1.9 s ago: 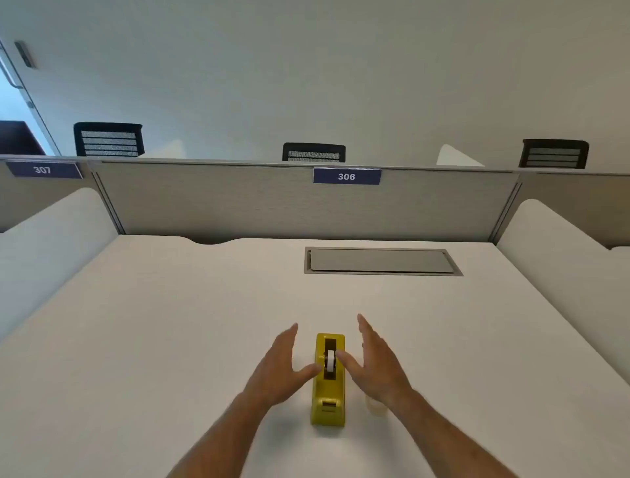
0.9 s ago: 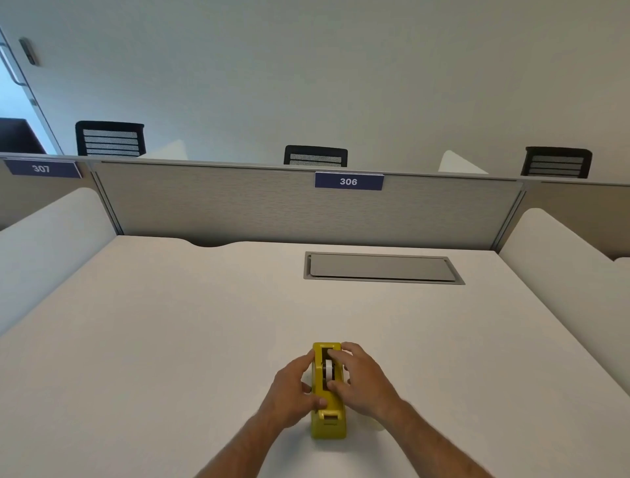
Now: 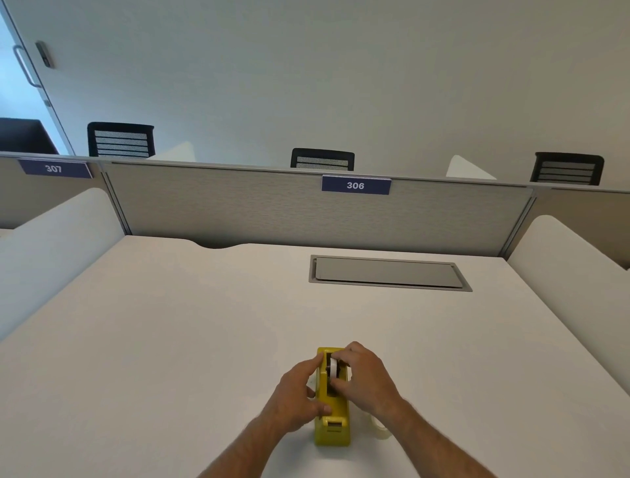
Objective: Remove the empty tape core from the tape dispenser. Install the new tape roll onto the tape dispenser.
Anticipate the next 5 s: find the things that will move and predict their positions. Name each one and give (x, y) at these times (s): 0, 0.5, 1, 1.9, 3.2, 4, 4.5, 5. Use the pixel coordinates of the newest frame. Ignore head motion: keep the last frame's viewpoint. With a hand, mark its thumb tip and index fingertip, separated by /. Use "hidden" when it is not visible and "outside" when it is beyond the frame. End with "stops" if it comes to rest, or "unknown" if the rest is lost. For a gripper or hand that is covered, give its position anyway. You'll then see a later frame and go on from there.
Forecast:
empty white tape core: (334, 369) (336, 366) (330, 367) (337, 368) (350, 364) (380, 391) stops
left hand: (333, 409)/(321, 352) (333, 386)/(331, 347) (319, 378)/(330, 353) (332, 371)/(341, 357) (333, 374)/(333, 356) (337, 378)/(335, 360) stops
right hand: (329, 379)/(327, 357) (334, 378)/(328, 352) (327, 385)/(326, 355) (335, 374)/(333, 359) (350, 362)/(347, 352) (391, 392)/(387, 392) (374, 393)/(386, 385) (366, 436)/(370, 395)

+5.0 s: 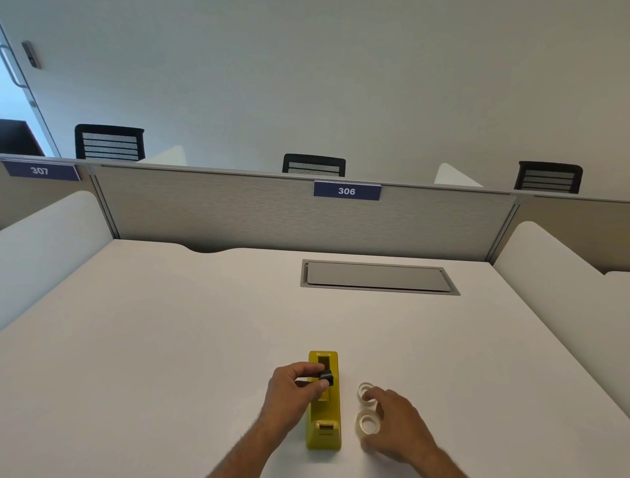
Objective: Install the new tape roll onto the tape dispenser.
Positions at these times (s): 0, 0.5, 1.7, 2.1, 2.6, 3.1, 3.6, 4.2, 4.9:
full roll of clear tape: (369, 425) (349, 387) (338, 385) (333, 382) (324, 373) stops
left hand: (326, 384)/(323, 367) (333, 386)/(330, 369) (328, 392)/(333, 376) (327, 387)/(329, 369) (319, 378)/(320, 362) (319, 379)/(317, 347) (318, 378)/(308, 338) (319, 375)/(308, 338) (320, 378)/(318, 345)
right hand: (358, 438)/(361, 398) (344, 401)/(346, 373) (335, 407)/(335, 374) (329, 402)/(332, 369) (332, 382)/(324, 365) (330, 379)/(325, 366) (329, 379)/(328, 360) (328, 378)/(330, 358) (330, 379)/(323, 369)

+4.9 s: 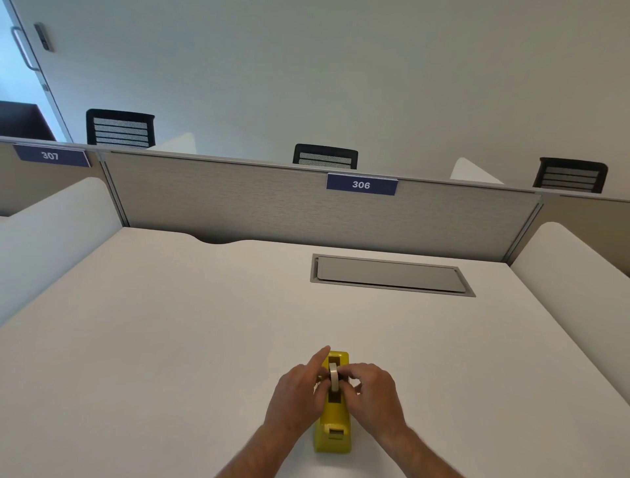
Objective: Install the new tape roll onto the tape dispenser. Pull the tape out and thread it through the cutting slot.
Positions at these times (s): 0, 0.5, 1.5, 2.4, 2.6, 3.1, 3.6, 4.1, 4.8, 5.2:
left hand: (330, 380)/(329, 345) (329, 385)/(337, 363) (342, 384)/(335, 362) (340, 387)/(335, 362) stops

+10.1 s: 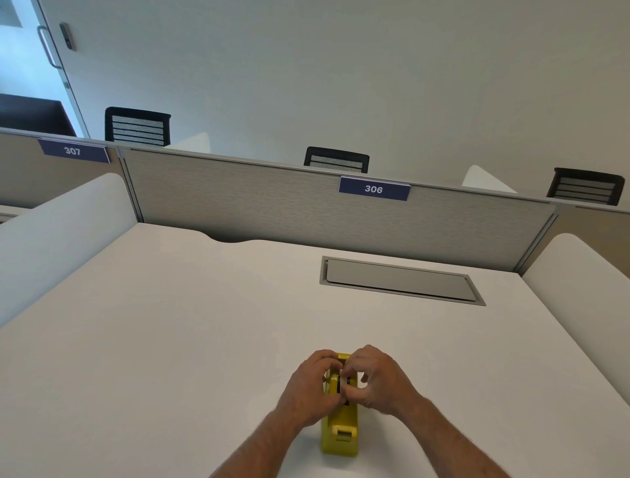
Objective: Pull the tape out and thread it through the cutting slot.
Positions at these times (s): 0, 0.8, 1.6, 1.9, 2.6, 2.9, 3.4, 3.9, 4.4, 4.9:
left hand: (349, 395)/(346, 367) (348, 395)/(346, 365) (349, 398)/(347, 363) (349, 397)/(345, 365) (349, 397)/(346, 368) (349, 396)/(346, 366) (349, 394)/(346, 366) (347, 417)/(340, 355) (341, 418)/(339, 354) (341, 416)/(338, 352)
right hand: (342, 386)/(341, 379) (342, 391)/(339, 371) (342, 378)/(339, 375) (342, 381)/(339, 376) (342, 384)/(341, 379) (343, 388)/(342, 383) (344, 384)/(347, 387) (345, 386)/(350, 389) (344, 396)/(347, 398) (345, 416)/(347, 416)

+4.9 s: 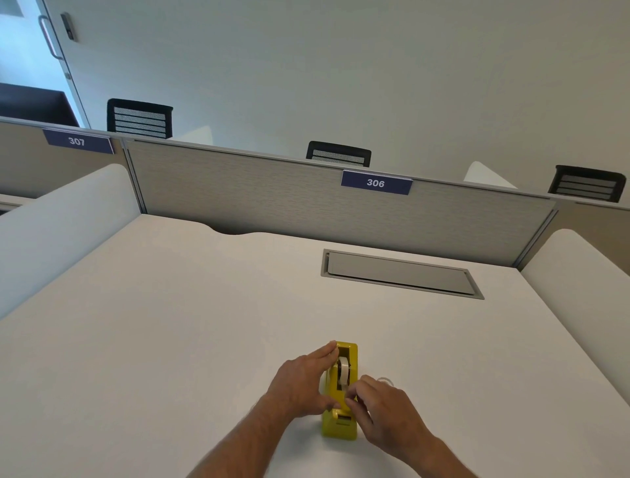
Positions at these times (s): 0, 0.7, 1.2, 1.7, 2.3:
right hand: (345, 401)/(347, 401) (341, 418)/(347, 422) (341, 434)/(342, 421) (341, 439)/(339, 422) (358, 416)/(360, 394)

